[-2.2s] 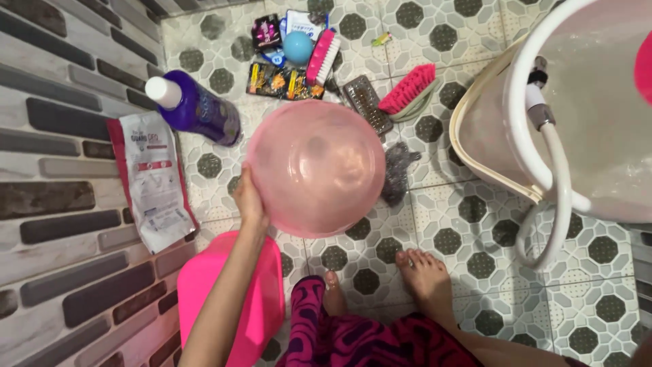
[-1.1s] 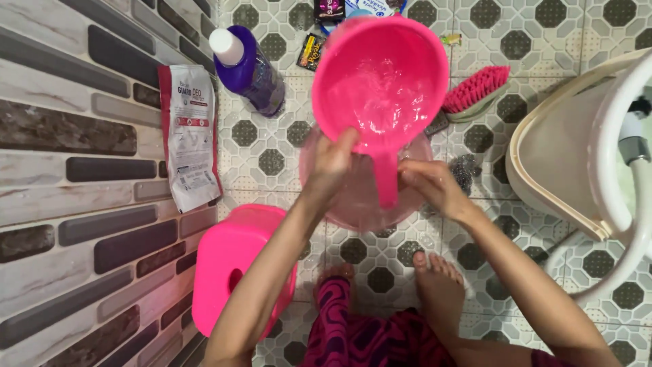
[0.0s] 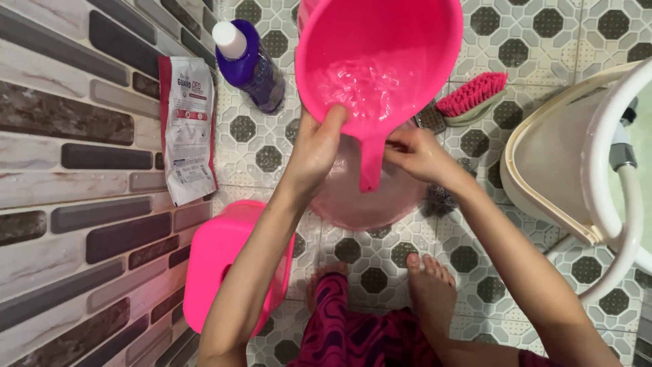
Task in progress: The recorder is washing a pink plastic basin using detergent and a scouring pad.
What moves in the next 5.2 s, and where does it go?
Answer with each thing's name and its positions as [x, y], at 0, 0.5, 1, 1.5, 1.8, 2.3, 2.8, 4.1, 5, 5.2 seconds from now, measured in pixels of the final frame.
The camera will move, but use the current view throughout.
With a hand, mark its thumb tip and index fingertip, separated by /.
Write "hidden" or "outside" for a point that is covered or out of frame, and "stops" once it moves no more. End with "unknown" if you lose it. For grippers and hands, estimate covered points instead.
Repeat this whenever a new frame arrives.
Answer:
translucent pink plastic basin: [362, 178] [362, 178] [362, 178] [349, 162] [348, 160] [359, 162] [374, 138] [405, 158] [380, 160] [377, 153]
bright pink water dipper: [379, 61] [400, 66] [414, 66] [502, 84] [462, 97] [467, 116] [565, 115] outside [437, 82] [463, 110]
left hand: [342, 106]/[353, 87] [358, 117]/[372, 113] [376, 120]/[389, 117] [404, 189]/[403, 159] [386, 163]/[378, 139] [299, 149]/[296, 143] [293, 129]/[295, 124] [378, 236]/[398, 228] [360, 227]/[365, 221] [363, 225]/[367, 221]
right hand: [384, 157]/[375, 145] [365, 163]/[348, 156] [396, 167]/[381, 167] [426, 139]/[430, 136] [416, 161]/[424, 150] [419, 167]/[427, 166] [469, 170]/[463, 164] [488, 264]/[484, 254] [430, 169]/[435, 156] [480, 200]/[480, 169]

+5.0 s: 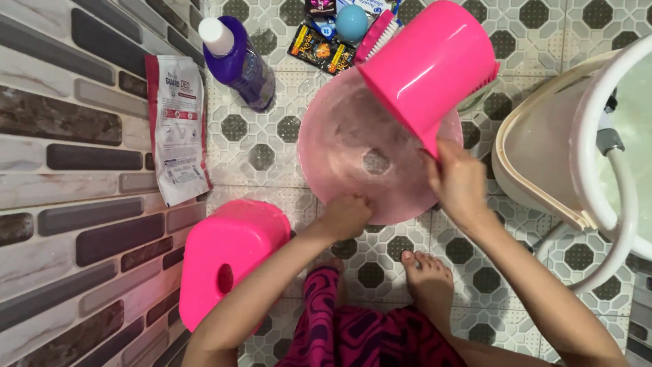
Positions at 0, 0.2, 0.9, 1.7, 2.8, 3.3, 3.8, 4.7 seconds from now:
translucent pink plastic basin: [375, 153] [371, 146] [386, 106] [386, 151] [372, 156] [368, 178] [362, 136] [359, 121]
bright pink water dipper: [428, 71] [455, 98] [625, 145] [639, 68] [477, 45] [378, 75] outside outside
left hand: [357, 221]/[361, 214] [360, 218]/[363, 214] [335, 157]/[336, 162] [342, 133]/[343, 145] [304, 115]/[305, 116] [333, 128]/[321, 106] [292, 106]/[300, 123] [312, 120]/[316, 124]
right hand: [424, 158]/[428, 145] [474, 188]/[473, 157] [411, 272]/[406, 256] [563, 172]/[563, 200] [434, 132]/[444, 137] [390, 171]/[393, 155] [405, 261]/[407, 252] [443, 250]/[445, 241]

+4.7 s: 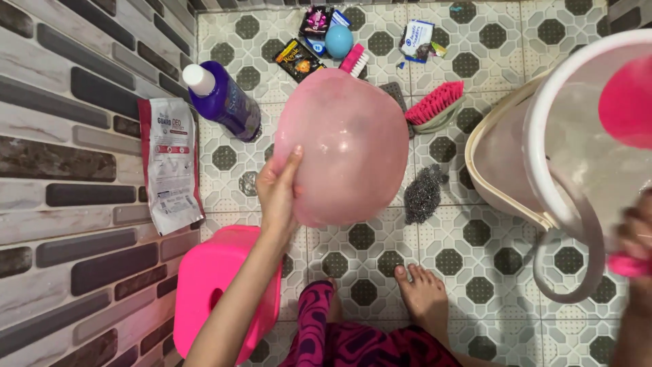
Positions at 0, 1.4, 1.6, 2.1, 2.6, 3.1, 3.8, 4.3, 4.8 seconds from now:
translucent pink plastic basin: [341, 148] [369, 172] [365, 167] [359, 173] [376, 199] [381, 204] [389, 198] [383, 195] [398, 180]
bright pink water dipper: [627, 102] [563, 74] [548, 77] [526, 115] [486, 119] [474, 115] [488, 112] [492, 107] [500, 87]
left hand: [297, 151]/[302, 154] [325, 177]/[318, 191] [318, 171]/[312, 184] [313, 193]/[312, 202] [369, 235]/[331, 184] [400, 167]/[400, 140] [378, 118]/[378, 116] [211, 60]/[203, 60] [295, 83]/[314, 79]
right hand: [440, 266]/[441, 257] [491, 165]/[491, 168] [475, 169]/[474, 171] [431, 186]/[443, 181] [411, 217]/[435, 194] [411, 213]/[434, 171] [419, 208]/[440, 164] [424, 202]/[443, 166] [428, 191]/[452, 173]

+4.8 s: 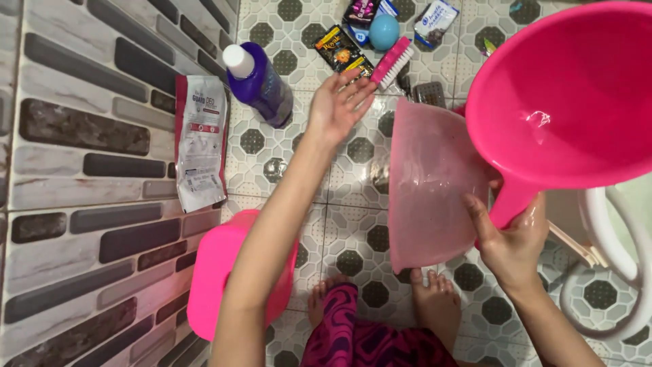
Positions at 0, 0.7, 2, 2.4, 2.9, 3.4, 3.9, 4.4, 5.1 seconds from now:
translucent pink plastic basin: [436, 183] [414, 189] [406, 204] [397, 153] [386, 139] [391, 153] [375, 160] [382, 159] [382, 159]
bright pink water dipper: [565, 97] [458, 18] [451, 35] outside outside outside [469, 123] [612, 132] [613, 210]
purple detergent bottle: [261, 87] [261, 87] [261, 87] [261, 87] [261, 87] [261, 87] [261, 87] [261, 87] [261, 110]
white bottle cap: [237, 59] [237, 59] [237, 59] [237, 59] [237, 59] [237, 59] [237, 59] [237, 59] [241, 95]
left hand: [337, 73]/[356, 70] [355, 72]/[359, 63] [363, 148]/[390, 143] [336, 144]/[352, 140] [379, 213]/[390, 204] [372, 221]/[382, 216] [353, 223]/[362, 217] [323, 203]/[308, 149] [276, 115]/[235, 101]
right hand: [468, 199]/[497, 183] [423, 139]/[451, 115] [441, 147]/[457, 120] [428, 291]/[425, 273] [423, 295]/[421, 280] [594, 213]/[570, 239] [426, 191]/[435, 204] [522, 198]/[523, 197] [503, 214]/[502, 191]

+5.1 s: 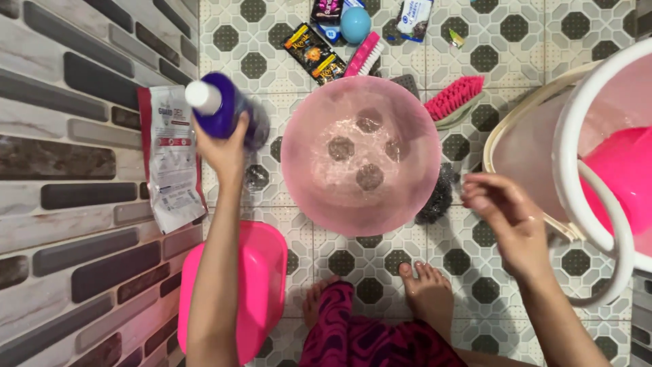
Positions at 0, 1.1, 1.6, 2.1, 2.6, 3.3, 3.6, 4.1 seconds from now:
purple detergent bottle: [226, 112] [308, 247] [294, 253] [292, 254] [294, 249] [314, 242] [295, 233] [225, 160]
white bottle cap: [202, 97] [373, 204] [448, 149] [433, 157] [421, 163] [352, 221] [322, 213] [222, 138]
left hand: [244, 116]/[197, 104] [318, 264]/[323, 208] [304, 244]/[312, 211] [302, 242]/[309, 220] [301, 248]/[310, 213] [320, 266]/[336, 211] [314, 258]/[315, 199] [251, 167]/[210, 132]
right hand: [481, 199]/[477, 176] [388, 235]/[368, 228] [439, 162]/[453, 133] [425, 172]/[434, 143] [419, 182]/[422, 151] [352, 239]/[364, 215] [317, 226]/[317, 202] [348, 174]/[329, 160]

